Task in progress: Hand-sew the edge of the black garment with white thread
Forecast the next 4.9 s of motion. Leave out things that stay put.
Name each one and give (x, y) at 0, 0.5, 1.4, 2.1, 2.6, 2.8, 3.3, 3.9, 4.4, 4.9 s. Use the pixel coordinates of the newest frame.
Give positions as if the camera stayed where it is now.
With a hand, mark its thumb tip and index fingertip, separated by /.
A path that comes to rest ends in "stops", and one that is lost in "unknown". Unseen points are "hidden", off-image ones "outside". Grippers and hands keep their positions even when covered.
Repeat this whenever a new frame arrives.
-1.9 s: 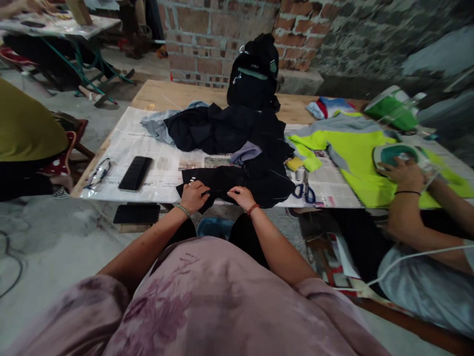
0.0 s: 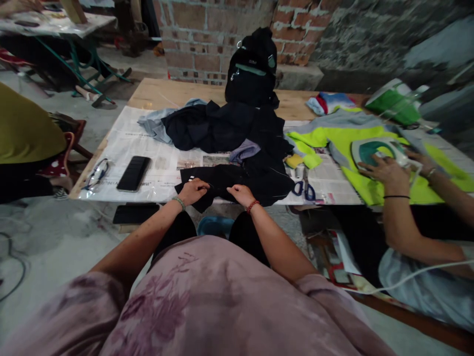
needle with white thread: (208, 187) (209, 188) (200, 182) (202, 182) (204, 183) (199, 182) hidden hidden hidden hidden
left hand: (205, 190)/(210, 188) (206, 189)/(208, 190) (191, 178)/(190, 178) (206, 188)/(208, 186) (196, 181)/(199, 181) (191, 180)/(194, 180) (211, 190)/(212, 181) (206, 187)/(209, 180) (205, 186)/(208, 183) (203, 187)/(205, 180)

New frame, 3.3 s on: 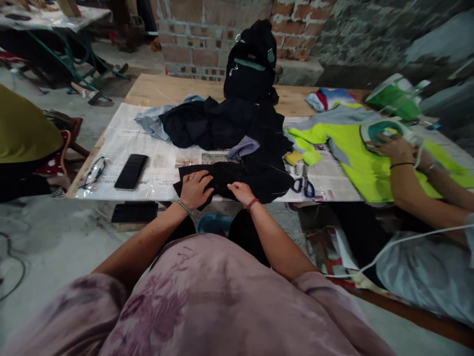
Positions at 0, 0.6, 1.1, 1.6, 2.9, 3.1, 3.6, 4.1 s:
needle with white thread: hidden hidden hidden hidden (202, 180) (199, 178) (192, 177) hidden
left hand: (210, 188)/(211, 179) (205, 185)/(208, 178) (204, 184)/(207, 181) (201, 185)/(204, 178) (195, 178)/(197, 178) (190, 174)/(192, 173) (181, 176)/(183, 172) (203, 184)/(205, 177)
right hand: (228, 185)/(230, 193) (227, 185)/(229, 193) (226, 188)/(226, 190) (227, 190)/(228, 187) (221, 191)/(221, 189) stops

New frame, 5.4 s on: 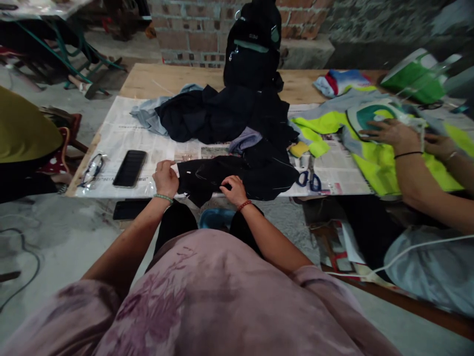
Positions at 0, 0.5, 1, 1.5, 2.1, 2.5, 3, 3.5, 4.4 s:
needle with white thread: (187, 171) (189, 172) (191, 173) (193, 174) (198, 176) (202, 178) (207, 180) (203, 180) hidden
left hand: (171, 171)/(176, 164) (204, 180)/(205, 180) (195, 174)/(198, 173) (182, 172)/(185, 169) (209, 186)/(214, 177) (209, 180)/(211, 181) (205, 174)/(208, 174) (206, 195)/(209, 195) (204, 178)/(207, 177)

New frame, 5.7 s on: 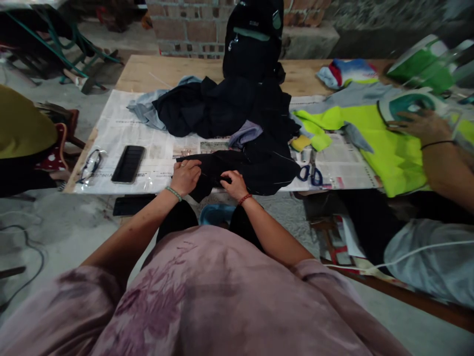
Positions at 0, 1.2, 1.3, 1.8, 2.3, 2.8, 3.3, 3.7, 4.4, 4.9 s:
left hand: (199, 173)/(200, 174) (177, 173)/(181, 166) (182, 172)/(186, 169) (203, 166)/(203, 169) (205, 165)/(206, 164) (204, 165)/(204, 164) (205, 166)/(206, 167) (205, 168)/(206, 168) (199, 165)/(199, 168) (195, 164)/(194, 163)
right hand: (222, 181)/(220, 178) (222, 181)/(220, 178) (222, 181)/(220, 179) (222, 181)/(220, 179) (221, 181)/(219, 178) (222, 182)/(220, 178) (214, 173)/(210, 170) (208, 172)/(206, 173) (214, 167)/(211, 169) (219, 168)/(214, 169)

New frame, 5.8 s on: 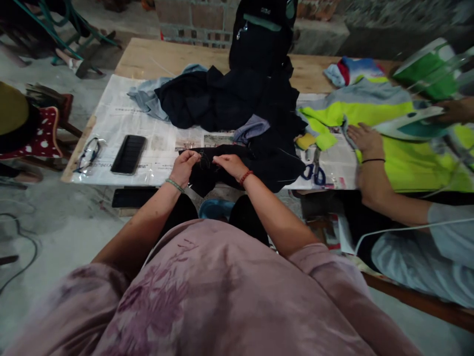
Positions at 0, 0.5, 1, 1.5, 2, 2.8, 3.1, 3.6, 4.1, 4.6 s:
needle with white thread: (206, 160) (195, 163) (197, 162) (198, 161) (200, 160) (203, 177) (209, 181) (209, 181) (209, 181) (211, 184)
left hand: (199, 156)/(199, 158) (190, 159)/(191, 158) (207, 162)/(211, 162) (201, 160)/(204, 161) (196, 154)/(194, 153) (193, 180)/(194, 179) (193, 185)/(194, 182) (198, 199)/(200, 196) (198, 212)/(191, 217) (210, 187)/(206, 190)
right hand: (213, 159)/(212, 164) (210, 159)/(209, 161) (214, 161)/(212, 162) (226, 178)/(228, 178) (226, 176)/(228, 178) (233, 187)/(227, 186) (233, 191)/(226, 190) (229, 194)/(225, 192) stops

